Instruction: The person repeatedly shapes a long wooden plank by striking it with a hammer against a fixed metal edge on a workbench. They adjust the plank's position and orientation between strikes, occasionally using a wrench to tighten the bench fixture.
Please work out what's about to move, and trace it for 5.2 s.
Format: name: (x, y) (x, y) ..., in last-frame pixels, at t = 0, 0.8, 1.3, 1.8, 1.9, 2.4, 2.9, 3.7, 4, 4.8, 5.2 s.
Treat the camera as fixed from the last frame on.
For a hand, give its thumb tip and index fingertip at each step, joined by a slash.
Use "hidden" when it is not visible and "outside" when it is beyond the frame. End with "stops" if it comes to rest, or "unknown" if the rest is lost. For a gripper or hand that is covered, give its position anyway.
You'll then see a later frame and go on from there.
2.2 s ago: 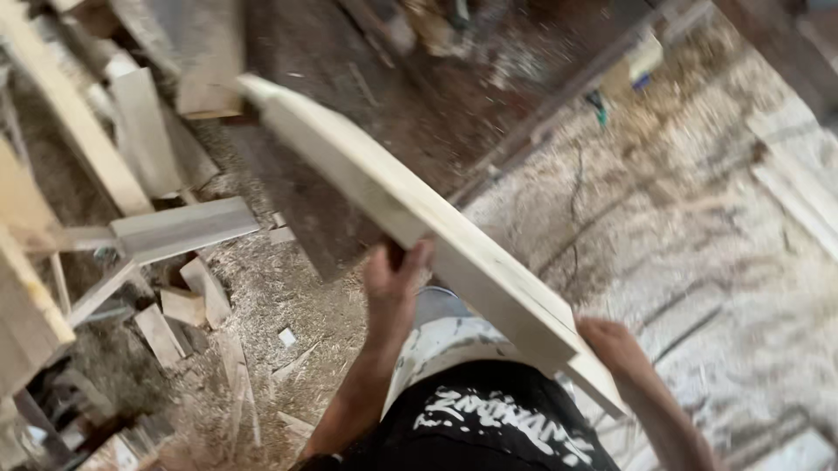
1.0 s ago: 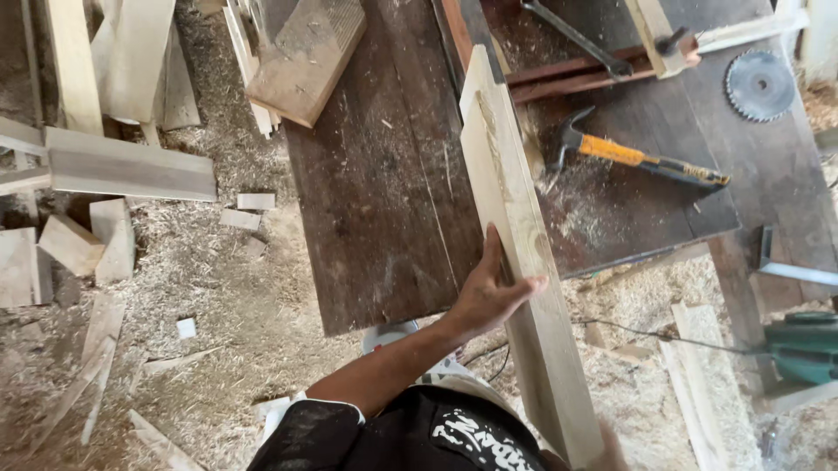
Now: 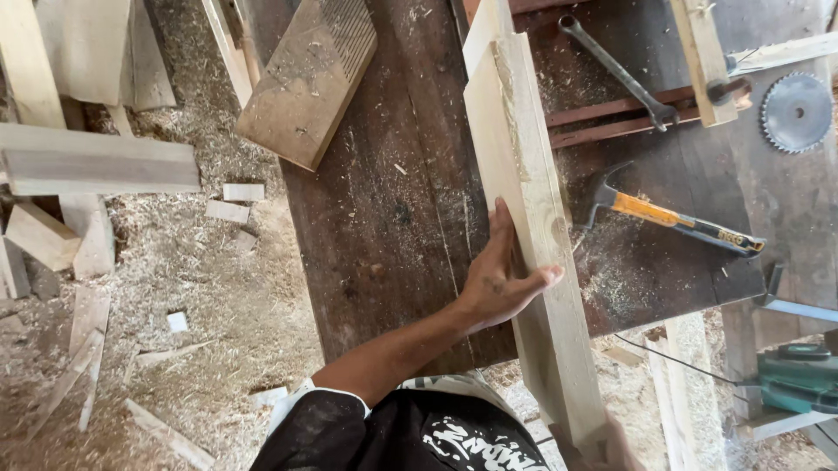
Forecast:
long pale wooden plank with tenon ends: (534, 229) (527, 209) (504, 186) (490, 185) (493, 176) (489, 176) (488, 176) (445, 169) (371, 206) (329, 295) (337, 296)
left hand: (559, 275)/(496, 193) (565, 257)/(496, 173) (554, 215)/(484, 153) (524, 202)/(464, 152) (527, 199)/(467, 145) (526, 202)/(471, 150) (519, 196)/(453, 143) (464, 285)/(426, 214) (373, 299)/(383, 312) (354, 307)/(370, 277) (347, 306)/(365, 278)
right hand: (560, 424)/(595, 399) (551, 405)/(583, 378) (525, 390)/(551, 344) (527, 379)/(543, 322) (530, 378)/(546, 318) (529, 377)/(546, 319) (522, 367)/(541, 314) (476, 366)/(510, 335) (445, 370)/(449, 325) (468, 393)/(501, 361) (476, 395)/(506, 365)

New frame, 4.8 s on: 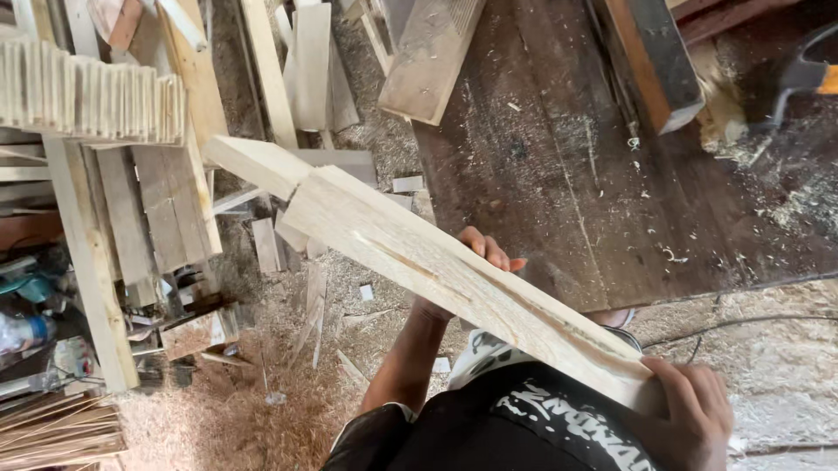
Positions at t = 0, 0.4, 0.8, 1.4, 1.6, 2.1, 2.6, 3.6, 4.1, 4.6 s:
long pale wooden plank with tenon ends: (445, 272) (456, 277) (450, 257) (381, 50) outside (570, 138) (588, 114) (470, 179) (354, 32) outside
left hand: (461, 280)/(480, 255) (459, 281)/(477, 257) (448, 249)/(465, 240) (321, 89)/(378, 26) (327, 4)/outside (532, 59)/(507, 37) (481, 40)/(478, 16) (429, 125)/(417, 100) (425, 0)/outside outside
right hand: (612, 395)/(652, 359) (623, 400)/(661, 365) (615, 384)/(648, 357) (567, 267)/(602, 225) (725, 221)/(789, 163) outside outside outside unknown

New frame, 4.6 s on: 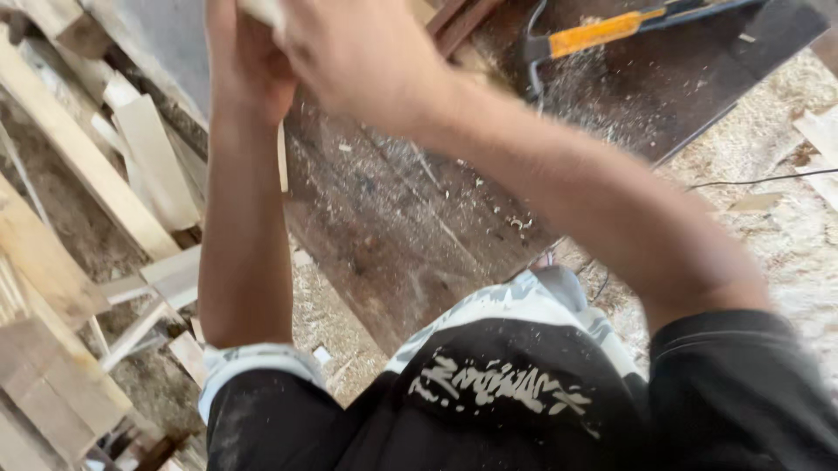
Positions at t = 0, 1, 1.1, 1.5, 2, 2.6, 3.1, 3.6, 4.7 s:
long pale wooden plank with tenon ends: (262, 10) outside outside outside (292, 8) (353, 52) (349, 53) (351, 50) (280, 5)
left hand: outside (333, 32)/(344, 45) (335, 31)/(341, 45) (340, 34)/(342, 39) (348, 42)/(352, 55) (383, 44)/(378, 77) (378, 48)/(374, 82) (377, 42)/(376, 72) outside/(342, 44)
right hand: (299, 40)/(298, 6) (355, 133)/(364, 97) (362, 139)/(367, 101) (394, 149)/(397, 126) (392, 153)/(392, 125) (396, 136)/(404, 135) (390, 134)/(399, 133) (393, 134)/(408, 133) (358, 105)/(366, 99)

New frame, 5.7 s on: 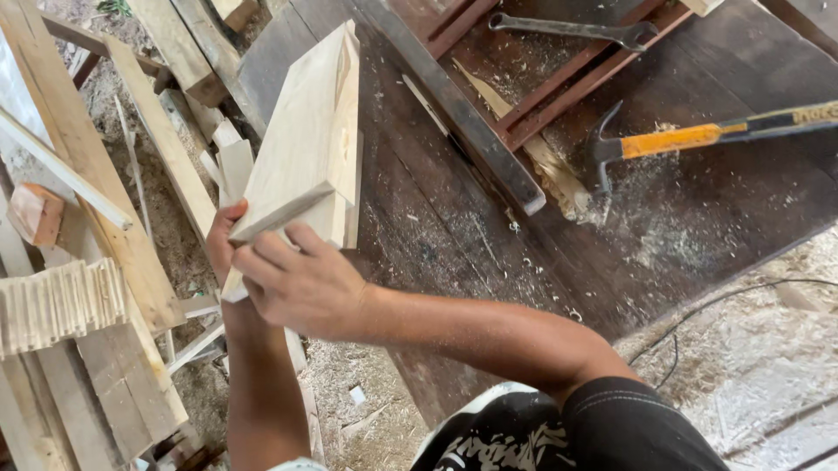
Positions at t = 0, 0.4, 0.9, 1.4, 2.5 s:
long pale wooden plank with tenon ends: (304, 144) (327, 125) (344, 141) (362, 143) (326, 166)
left hand: (243, 223)/(234, 204) (229, 243)/(231, 214) (245, 267)/(247, 235) (276, 270)/(276, 242) (370, 286)/(390, 269)
right hand: (268, 294)/(266, 278) (274, 292)/(274, 271) (370, 325)/(364, 316) (387, 162)/(364, 187) (357, 296)/(372, 227)

